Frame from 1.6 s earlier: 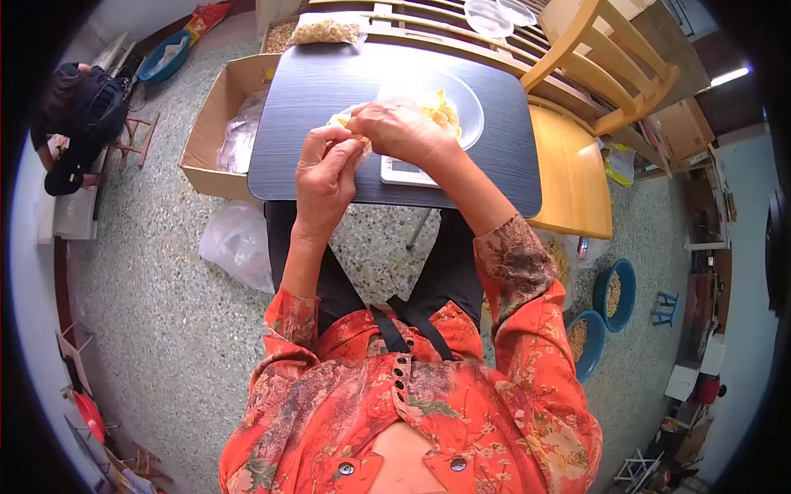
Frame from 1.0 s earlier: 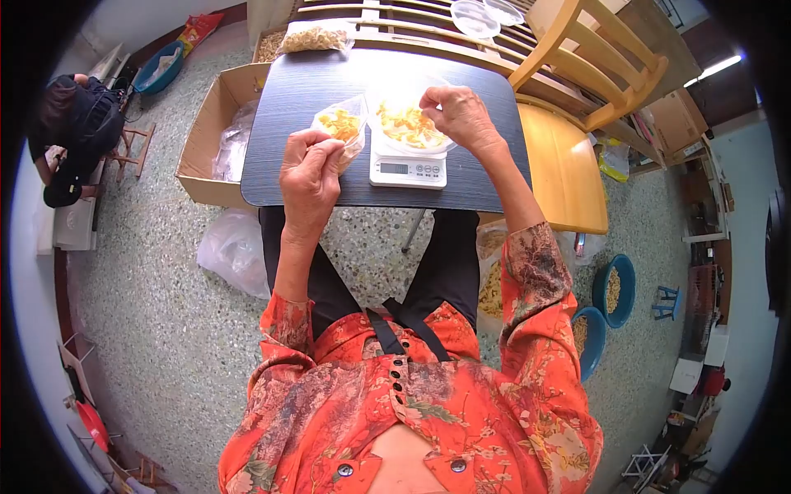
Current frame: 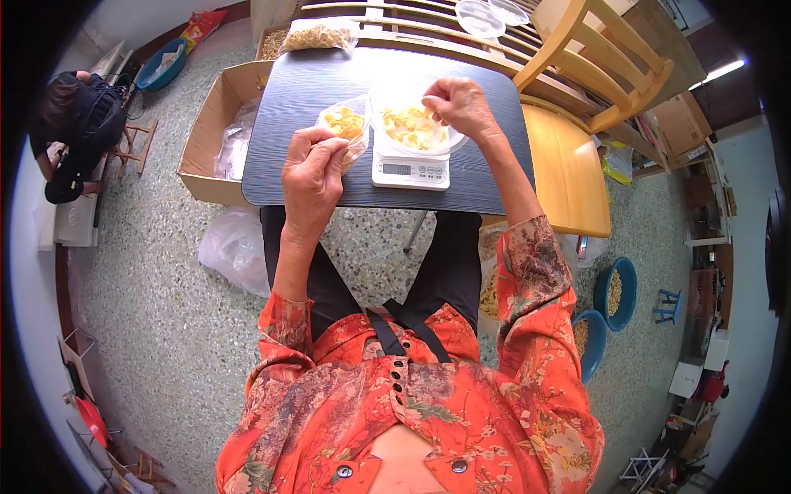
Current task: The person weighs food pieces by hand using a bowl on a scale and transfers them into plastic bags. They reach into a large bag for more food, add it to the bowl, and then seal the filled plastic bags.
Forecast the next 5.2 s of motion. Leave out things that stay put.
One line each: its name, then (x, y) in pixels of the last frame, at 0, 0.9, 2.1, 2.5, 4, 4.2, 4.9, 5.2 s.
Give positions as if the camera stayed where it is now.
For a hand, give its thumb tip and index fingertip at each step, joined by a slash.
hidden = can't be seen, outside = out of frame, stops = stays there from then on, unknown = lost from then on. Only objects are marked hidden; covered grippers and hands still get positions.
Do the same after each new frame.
clear zip bag of yellow food strips: (346, 131) (346, 129) (339, 131) (320, 138) hidden (339, 138) (334, 143) (321, 136)
left hand: (344, 150)/(344, 141) (346, 149)/(344, 141) (343, 153)/(341, 144) (323, 151)/(322, 143) unknown
right hand: (425, 100)/(426, 99) (428, 112)/(427, 105) (360, 132)/(361, 124) (336, 159)/(340, 157) (427, 126)/(426, 123) (432, 115)/(434, 113) (334, 126)/(335, 112) (326, 160)/(321, 134)

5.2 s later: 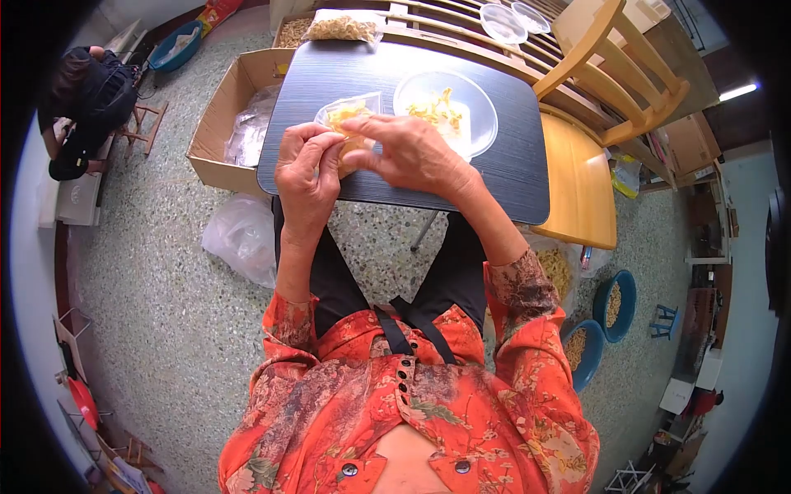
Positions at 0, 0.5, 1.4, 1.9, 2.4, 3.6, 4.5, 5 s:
clear zip bag of yellow food strips: (349, 130) (343, 134) (354, 131) (361, 130) (336, 133) (346, 137) (360, 115) (358, 120)
small pile of yellow food strips: (438, 114) (438, 114) (427, 110) (435, 116) hidden (439, 113) (423, 118) (418, 117)
right hand: (352, 154)/(349, 127) (367, 140)/(368, 106) (431, 118)/(433, 113) (430, 81)/(428, 79) (394, 123)/(391, 113) (363, 123)/(364, 112) (420, 117)/(426, 102) (419, 122)/(415, 109)

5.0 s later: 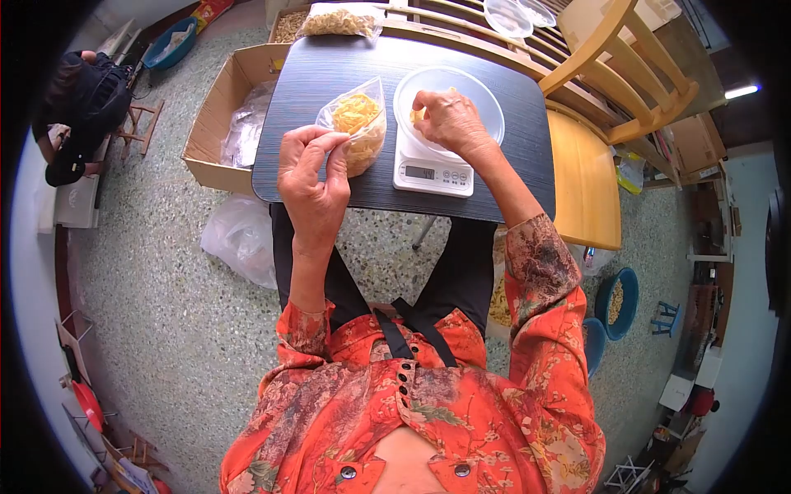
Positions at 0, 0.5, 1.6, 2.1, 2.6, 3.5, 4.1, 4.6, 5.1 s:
clear zip bag of yellow food strips: (357, 126) (359, 126) (347, 131) (349, 136) (352, 132) (357, 133) (361, 133) (348, 137) (346, 138)
small pile of yellow food strips: (421, 119) (457, 115) (454, 119) (454, 119) (449, 126) (433, 123) (474, 88) (465, 104) (455, 120)
right hand: (422, 122)/(417, 109) (468, 82)/(464, 77) (365, 142)/(347, 122) (363, 161)/(361, 137) (457, 112)/(451, 101) (439, 135)/(434, 112) (476, 80)/(473, 77) (367, 120)/(359, 108) (384, 142)/(354, 134)

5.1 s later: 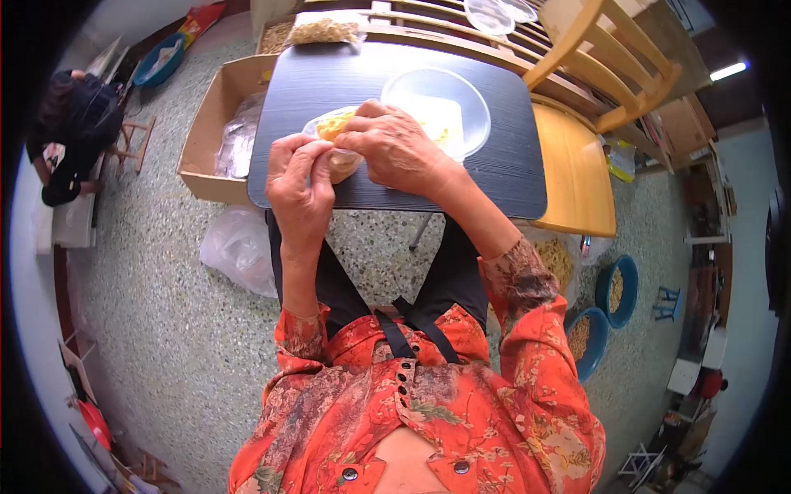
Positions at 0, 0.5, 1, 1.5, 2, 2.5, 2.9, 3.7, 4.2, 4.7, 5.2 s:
clear zip bag of yellow food strips: (335, 141) (343, 137) (346, 136) (349, 135) (346, 135) (343, 136) (348, 141) (360, 149) (366, 153) (357, 153) (359, 154)
small pile of yellow food strips: (441, 118) (434, 134) (425, 131) (418, 126) (419, 124) (430, 108) (380, 94) hidden hidden hidden hidden
right hand: (373, 143)/(343, 138) (453, 130)/(446, 121) (446, 128)/(442, 122) (426, 129)/(408, 117) (422, 125)/(416, 120) (433, 108)/(428, 105) (381, 92)/(381, 88) (362, 153)/(367, 144) (505, 284)/(523, 275) (483, 277)/(494, 254) (501, 292)/(507, 275)

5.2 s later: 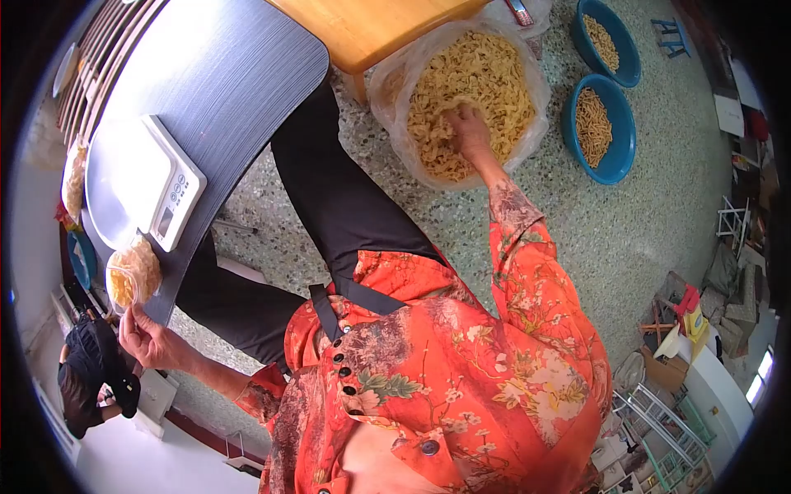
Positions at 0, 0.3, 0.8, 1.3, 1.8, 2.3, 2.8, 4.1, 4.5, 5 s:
large handful of yellow food strips: hidden hidden hidden hidden (473, 115) (483, 117) (485, 114) (529, 90) (516, 99) (529, 92)
right hand: (453, 135)/(443, 113) (442, 162)/(441, 122) (447, 157)/(437, 123) (451, 147)/(438, 124) (459, 121)/(474, 103) (484, 110)/(489, 105) (482, 106)/(494, 100) (534, 87)/(532, 72) (516, 93)/(528, 79) (533, 84)/(540, 70)

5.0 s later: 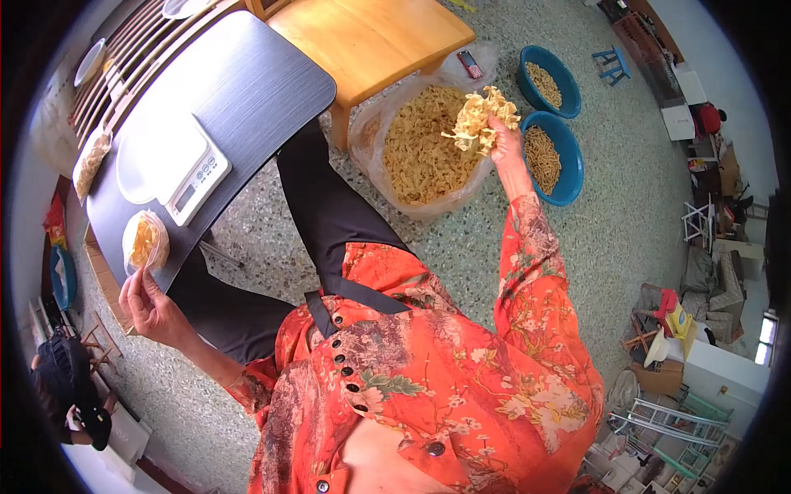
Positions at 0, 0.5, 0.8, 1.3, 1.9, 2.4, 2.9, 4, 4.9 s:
clear zip bag of yellow food strips: (146, 242) (149, 241) (149, 247) (139, 266) (132, 272) (126, 278) (117, 279) (111, 299) (103, 304)
large handful of yellow food strips: (483, 120) (466, 67) (382, 14) (144, 76) (140, 149) (135, 156) (137, 154) (95, 193) (95, 193)
left hand: (144, 273)/(140, 269) (151, 270)/(146, 265) (151, 274)/(147, 270) (151, 291)/(143, 291) unknown
right hand: (486, 112)/(491, 103) (470, 55)/(466, 45) outside (129, 63)/(127, 72) (125, 170)/(123, 143) (127, 188)/(120, 122) (130, 161)/(132, 114) (122, 278)/(118, 267) (121, 295)/(96, 291)

